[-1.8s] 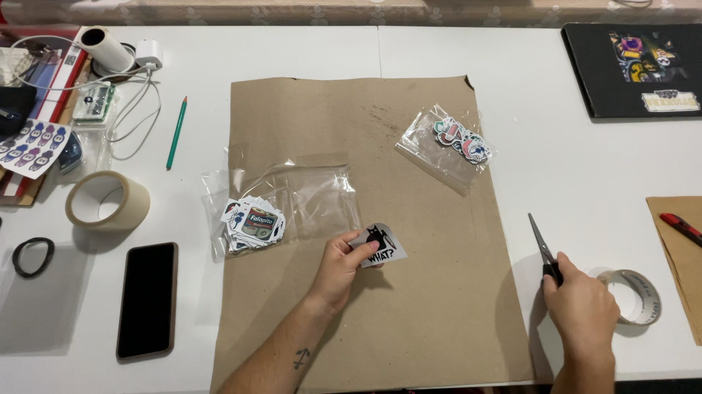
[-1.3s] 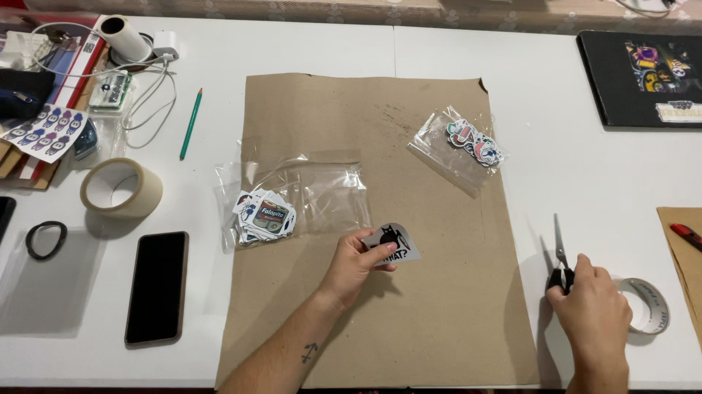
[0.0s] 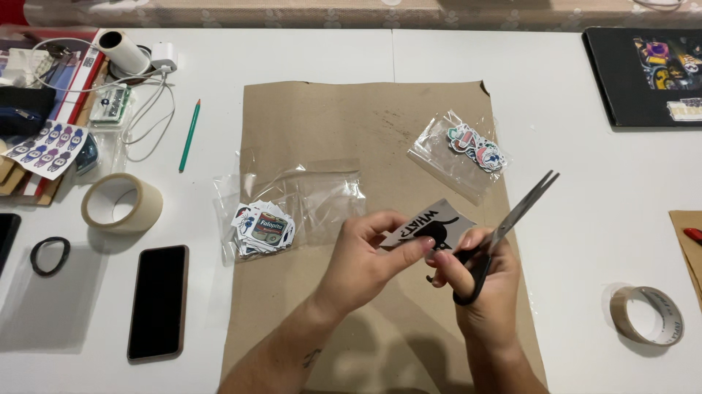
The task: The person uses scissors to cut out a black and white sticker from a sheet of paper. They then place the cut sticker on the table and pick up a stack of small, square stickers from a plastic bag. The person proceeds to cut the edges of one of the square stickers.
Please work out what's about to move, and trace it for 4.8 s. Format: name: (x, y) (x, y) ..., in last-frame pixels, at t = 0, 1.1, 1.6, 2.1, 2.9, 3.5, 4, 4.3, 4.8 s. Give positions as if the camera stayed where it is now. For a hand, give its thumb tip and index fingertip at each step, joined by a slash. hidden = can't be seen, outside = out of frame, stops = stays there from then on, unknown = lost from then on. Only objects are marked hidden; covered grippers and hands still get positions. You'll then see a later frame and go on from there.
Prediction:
black-handled scissors: (490, 242) (500, 271) (458, 292) (457, 294) (459, 309) (461, 310) (461, 319) stops
black cat "WHAT?" sticker: (430, 230) (433, 230) (443, 243) (442, 244) (444, 255) (446, 258) (450, 266) (452, 273) (451, 275)
left hand: (431, 242)/(423, 246) (445, 244)/(433, 274) (451, 255)/(422, 288) (449, 258)/(426, 284) (451, 270)/(433, 278) (451, 272)/(438, 280) (453, 283)/(446, 288) (452, 288)/(437, 295) (453, 290)/(442, 295)
right hand: (436, 255)/(464, 250) (441, 292)/(463, 276) (411, 323)/(421, 321) (409, 329)/(419, 318) (421, 351)/(430, 340) (421, 356)/(432, 344) (428, 371)/(439, 358) (430, 375)/(435, 353) (427, 369)/(438, 355)

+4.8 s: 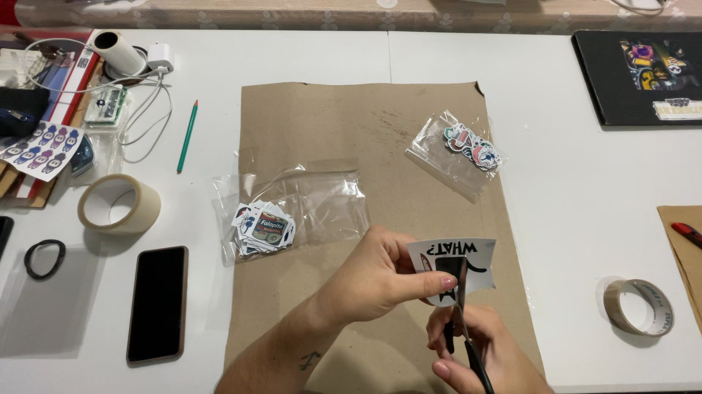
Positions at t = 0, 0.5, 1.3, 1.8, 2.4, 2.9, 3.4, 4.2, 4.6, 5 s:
black cat "WHAT?" sticker: (451, 268) (449, 267) (449, 263) (450, 261) (449, 268) (444, 280) (441, 283) (439, 290) stops
left hand: (452, 283)/(442, 288) (451, 282)/(437, 290) (462, 281)/(435, 298) (460, 282)/(434, 299) (460, 292)/(415, 291) (452, 274)/(439, 289) (449, 278)/(428, 294) (447, 283)/(427, 298) (446, 285)/(423, 301) (447, 269)/(445, 276)
right hand: (428, 362)/(438, 348) (425, 357)/(435, 345) (422, 333)/(427, 322) (424, 333)/(431, 327) (426, 339)/(435, 334) (426, 345)/(432, 339) (425, 354)/(433, 344) (432, 359)/(441, 353) (434, 360)/(440, 353) (431, 357)/(437, 346)

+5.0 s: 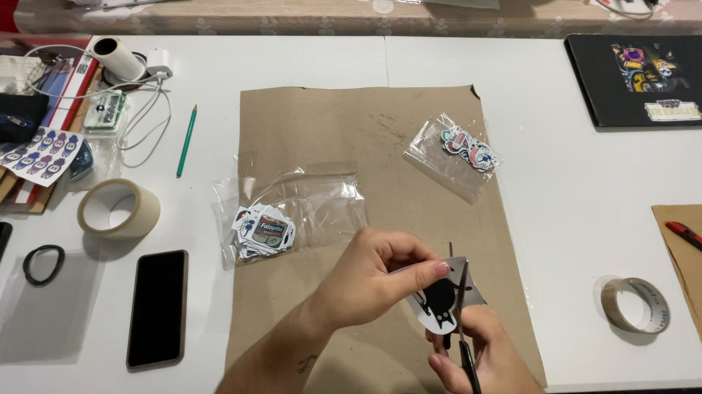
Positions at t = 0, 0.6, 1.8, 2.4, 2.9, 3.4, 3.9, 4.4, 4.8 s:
black-handled scissors: (458, 322) (474, 308) (475, 309) (475, 310) (470, 312) (476, 301) stops
black cat "WHAT?" sticker: (441, 293) (464, 300) (467, 303) (458, 299) (447, 293) (456, 264) (457, 261) (460, 273) (456, 267)
left hand: (446, 268)/(444, 276) (449, 283)/(439, 291) (448, 288)/(438, 291) (444, 279)/(443, 281) (440, 271)/(440, 274) (454, 267)/(455, 235) (454, 262)/(454, 276) (461, 276)/(447, 298) (456, 267)/(451, 286)
right hand: (431, 358)/(437, 347) (434, 347)/(441, 343) (434, 343)/(442, 329) (438, 342)/(447, 341) (438, 341)/(448, 349) (434, 329)/(445, 325) (430, 327)/(440, 319) (438, 326)/(443, 321) (437, 330)/(446, 319)

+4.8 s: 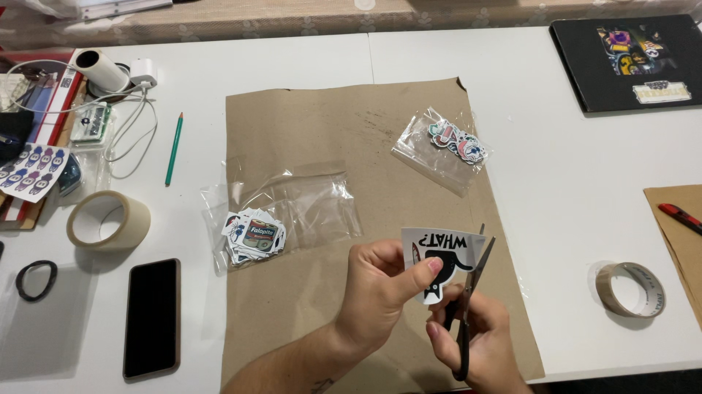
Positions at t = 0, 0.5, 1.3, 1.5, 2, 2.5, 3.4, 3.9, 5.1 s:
black-handled scissors: (465, 298) (454, 311) (447, 312) (446, 312) (445, 311) (444, 314) (449, 310) (454, 300) (445, 310)
black cat "WHAT?" sticker: (441, 260) (434, 248) (439, 257) (439, 259) (437, 261) (439, 262) (441, 260) (441, 258) (423, 279)
left hand: (441, 261)/(437, 280) (431, 248)/(430, 262) (425, 258)/(430, 253) (424, 262)/(431, 254) (425, 263)/(431, 257) (427, 266)/(432, 261) (427, 268)/(430, 265) stops
right hand: (428, 324)/(437, 313) (423, 343)/(429, 334) (418, 352)/(425, 344) (419, 354)/(421, 338) (418, 353)/(423, 345) (413, 353)/(417, 342) (417, 346)/(420, 333) (418, 337)/(423, 326) (414, 350)/(418, 337)

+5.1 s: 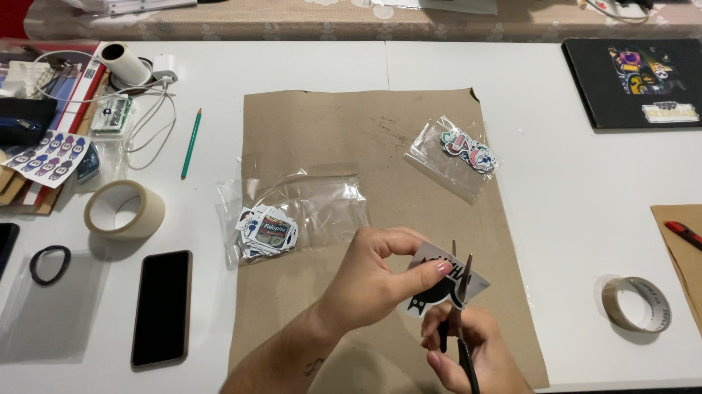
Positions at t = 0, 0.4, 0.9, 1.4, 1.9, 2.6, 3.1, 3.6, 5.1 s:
black-handled scissors: (457, 314) (457, 314) (459, 312) (462, 309) (469, 303) stops
black cat "WHAT?" sticker: (441, 280) (440, 282) (442, 284) (445, 285) (461, 299) (468, 304) (476, 302) (478, 304) (444, 267)
left hand: (446, 267)/(446, 270) (447, 270)/(444, 275) (448, 270)/(443, 278) (445, 269)/(436, 278) (454, 286)/(445, 289) (453, 275)/(448, 278) (455, 278)/(449, 281) (455, 279)/(449, 282) (454, 263)/(459, 259)
right hand: (425, 352)/(429, 340) (426, 352)/(426, 339) (425, 352)/(426, 336) (427, 346)/(427, 330) (428, 341)/(435, 333) (425, 341)/(430, 333) (424, 334)/(431, 329) (434, 338)/(434, 325) (427, 335)/(433, 330)

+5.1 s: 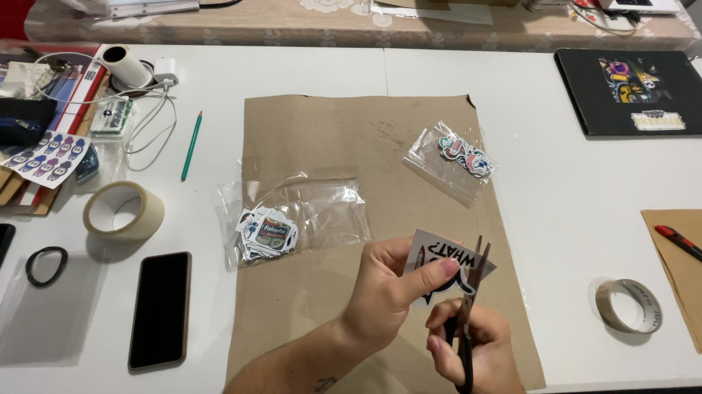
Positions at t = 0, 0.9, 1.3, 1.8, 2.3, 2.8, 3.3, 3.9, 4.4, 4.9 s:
black-handled scissors: (467, 304) (471, 302) (472, 302) (483, 296) (478, 299) (467, 304) (456, 308) (453, 308) (456, 306) (457, 304)
black cat "WHAT?" sticker: (444, 267) (446, 269) (449, 271) (457, 269) (445, 253) (440, 245) (427, 250) (425, 248) (431, 260) (432, 259)
left hand: (455, 263)/(459, 260) (459, 269)/(454, 275) (462, 274)/(450, 291) (481, 301)/(470, 290) (457, 271)/(447, 275) (446, 257)/(440, 263) (450, 254)/(420, 276) (449, 255)/(441, 262) (453, 266)/(454, 255) (454, 266)/(454, 261)
right hand: (426, 335)/(432, 330) (430, 334)/(434, 327) (431, 334)/(438, 326) (443, 326)/(454, 330) (438, 331)/(444, 324) (432, 339)/(435, 329) (424, 339)/(428, 336) (422, 340)/(427, 338) (423, 338)/(425, 328) (424, 336)/(428, 329)

